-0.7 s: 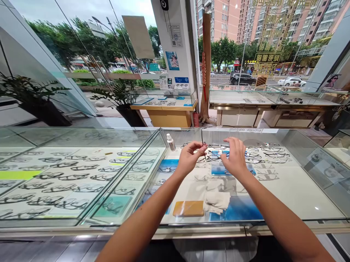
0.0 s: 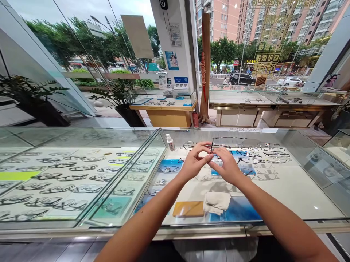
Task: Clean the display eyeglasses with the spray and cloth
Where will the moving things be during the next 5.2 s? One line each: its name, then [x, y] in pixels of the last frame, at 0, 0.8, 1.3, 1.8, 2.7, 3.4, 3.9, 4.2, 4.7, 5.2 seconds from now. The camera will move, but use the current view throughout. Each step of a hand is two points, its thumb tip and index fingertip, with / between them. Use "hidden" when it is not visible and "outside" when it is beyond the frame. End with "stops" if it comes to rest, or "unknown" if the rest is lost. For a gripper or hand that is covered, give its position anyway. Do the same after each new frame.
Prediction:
black thin-rimmed eyeglasses: [220, 146] [227, 141] [225, 146] [219, 149] [215, 151] [218, 150] [219, 150] [222, 145] [225, 143] [228, 140]
small white spray bottle: [170, 142] [166, 140] [170, 141] [193, 149] [192, 154] [199, 161] [193, 154] [171, 137] [163, 141] [166, 144]
left hand: [213, 154]/[211, 155] [171, 135]/[165, 133] [177, 142]/[173, 138] [187, 136]/[195, 151] [191, 142]/[195, 160] [209, 156]/[198, 165] [200, 146]/[194, 158] [175, 137]/[173, 138] [169, 145]/[165, 140] [166, 136]/[148, 131]
right hand: [207, 160]/[207, 156] [218, 149]/[214, 150] [219, 147]/[214, 149] [213, 151]/[210, 156] [210, 156]/[208, 165] [215, 151]/[209, 159] [216, 149]/[210, 157] [218, 146]/[213, 152] [221, 142]/[216, 147] [224, 139]/[219, 145]

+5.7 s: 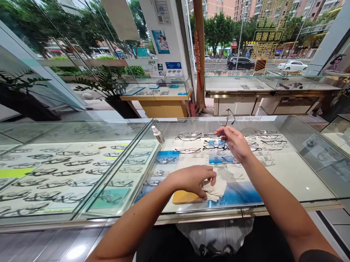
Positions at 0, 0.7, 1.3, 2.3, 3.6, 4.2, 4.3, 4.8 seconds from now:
black thin-rimmed eyeglasses: [226, 127] [228, 127] [220, 137] [217, 137] [218, 138] [214, 140] stops
beige cleaning cloth: [215, 188] [207, 150] [209, 142] [210, 151] [211, 152] [206, 150] [206, 151] [212, 152]
left hand: [212, 200]/[210, 187] [205, 141]/[204, 143] [211, 148]/[202, 150] [212, 149]/[212, 148] [211, 143]/[210, 155] [212, 145]/[212, 149] [210, 144]/[211, 149] [215, 151]/[214, 152]
right hand: [222, 126]/[217, 133] [223, 126]/[218, 131] [216, 133]/[211, 138] [211, 138]/[205, 142] [214, 138]/[208, 140] [211, 142]/[211, 143] [210, 143]/[211, 144] [213, 138]/[215, 141]

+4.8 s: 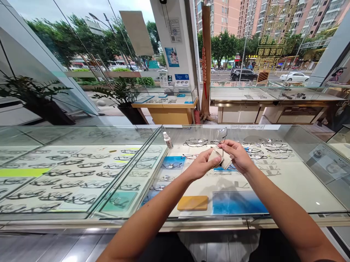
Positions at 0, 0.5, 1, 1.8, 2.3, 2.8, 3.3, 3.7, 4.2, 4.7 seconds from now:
black thin-rimmed eyeglasses: [221, 145] [222, 146] [219, 151] [215, 159] [217, 158] [217, 157] [217, 157] [228, 145] [223, 149] [223, 155]
beige cleaning cloth: [219, 158] [219, 157] [210, 146] [207, 151] [209, 152] [210, 151] [206, 149] [201, 145] [199, 149] [204, 155]
left hand: [222, 158]/[220, 159] [217, 148]/[214, 161] [205, 138]/[210, 148] [211, 146]/[209, 153] [215, 153]/[213, 151] [213, 153]/[212, 149] [207, 142]/[209, 152] [202, 138]/[203, 139] [212, 147]/[207, 145] [220, 160]/[215, 141]
right hand: [221, 145]/[222, 148] [221, 143]/[221, 146] [214, 150]/[218, 155] [209, 161]/[210, 165] [214, 158]/[213, 162] [215, 156]/[215, 161] [212, 158]/[213, 163] [227, 142]/[227, 147] [224, 147]/[227, 152] [224, 156]/[227, 159]

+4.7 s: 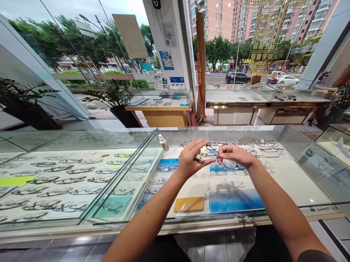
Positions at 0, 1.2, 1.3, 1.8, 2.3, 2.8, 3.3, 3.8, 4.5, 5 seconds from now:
black thin-rimmed eyeglasses: [218, 155] [217, 105] [217, 105] [220, 100] [220, 99] [222, 100] [220, 100] [216, 100] [219, 101] [220, 101]
beige cleaning cloth: [200, 156] [182, 112] [184, 112] [182, 111] [179, 111] [182, 111] [177, 110] [173, 108] [187, 115] [188, 115]
left hand: [216, 160]/[210, 141] [210, 110]/[191, 97] [210, 111]/[193, 98] [208, 109]/[194, 94] [205, 109]/[191, 92] [206, 108]/[193, 96] [201, 109]/[190, 94] [199, 108]/[185, 96] [211, 111]/[194, 97] [212, 109]/[196, 97]
right hand: [218, 156]/[222, 159] [231, 115]/[238, 100] [233, 112]/[239, 99] [237, 109]/[245, 95] [238, 107]/[247, 92] [240, 106]/[247, 88] [241, 108]/[244, 90] [238, 108]/[240, 92] [233, 107]/[238, 94] [233, 107]/[239, 95]

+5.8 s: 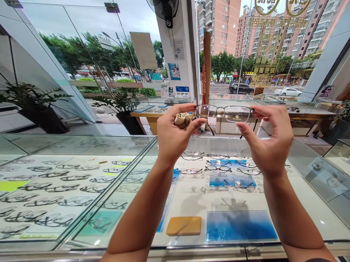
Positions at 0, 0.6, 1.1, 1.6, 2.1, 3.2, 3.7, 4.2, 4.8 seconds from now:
black thin-rimmed eyeglasses: [223, 114] [221, 110] [221, 112] [218, 111] [220, 111] [222, 117] [228, 119] [227, 126] [193, 153]
beige cleaning cloth: [183, 120] [183, 123] [188, 122] [188, 128] [189, 130] [190, 133] [195, 136] [202, 149] [159, 142]
left hand: [209, 120]/[197, 108] [204, 119]/[191, 104] [211, 119]/[198, 102] [211, 121]/[188, 105] [212, 124]/[191, 105] [217, 126]/[192, 110] [209, 119]/[204, 114] [223, 128]/[219, 137] [166, 135]/[164, 141]
right hand: [239, 122]/[247, 106] [240, 120]/[245, 103] [235, 125]/[243, 101] [241, 121]/[243, 100] [254, 111]/[248, 107] [254, 111]/[250, 110] [234, 124]/[232, 108] [224, 135]/[222, 128] [206, 151]/[207, 153]

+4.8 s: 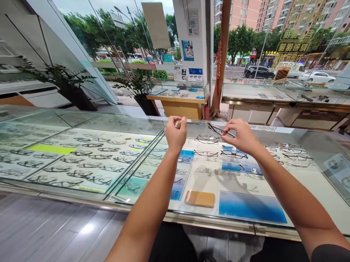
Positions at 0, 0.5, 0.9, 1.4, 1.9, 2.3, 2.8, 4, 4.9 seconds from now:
black thin-rimmed eyeglasses: [220, 133] [203, 145] [202, 147] [203, 148] [203, 148] [203, 148] [203, 148] [203, 148] hidden
beige cleaning cloth: [178, 124] [189, 125] [191, 126] [193, 127] [190, 128] [192, 130] [219, 153] [220, 148] [214, 140]
thin metal eyeglasses with tag: hidden hidden hidden hidden hidden [229, 139] [234, 142] [234, 147] [242, 144]
left hand: [184, 117]/[182, 123] [194, 120]/[191, 122] [195, 120]/[192, 123] [196, 121]/[195, 126] [196, 122]/[194, 128] [196, 125]/[195, 128] [233, 140]/[229, 146] [234, 144]/[230, 148] [223, 137]/[221, 138]
right hand: [222, 136]/[224, 138] [209, 145]/[209, 145] [209, 147]/[211, 148] [209, 145]/[209, 147] [212, 139]/[209, 141] [225, 133]/[225, 135] [238, 143]/[235, 143] [239, 146]/[238, 147] [245, 144]/[247, 148]

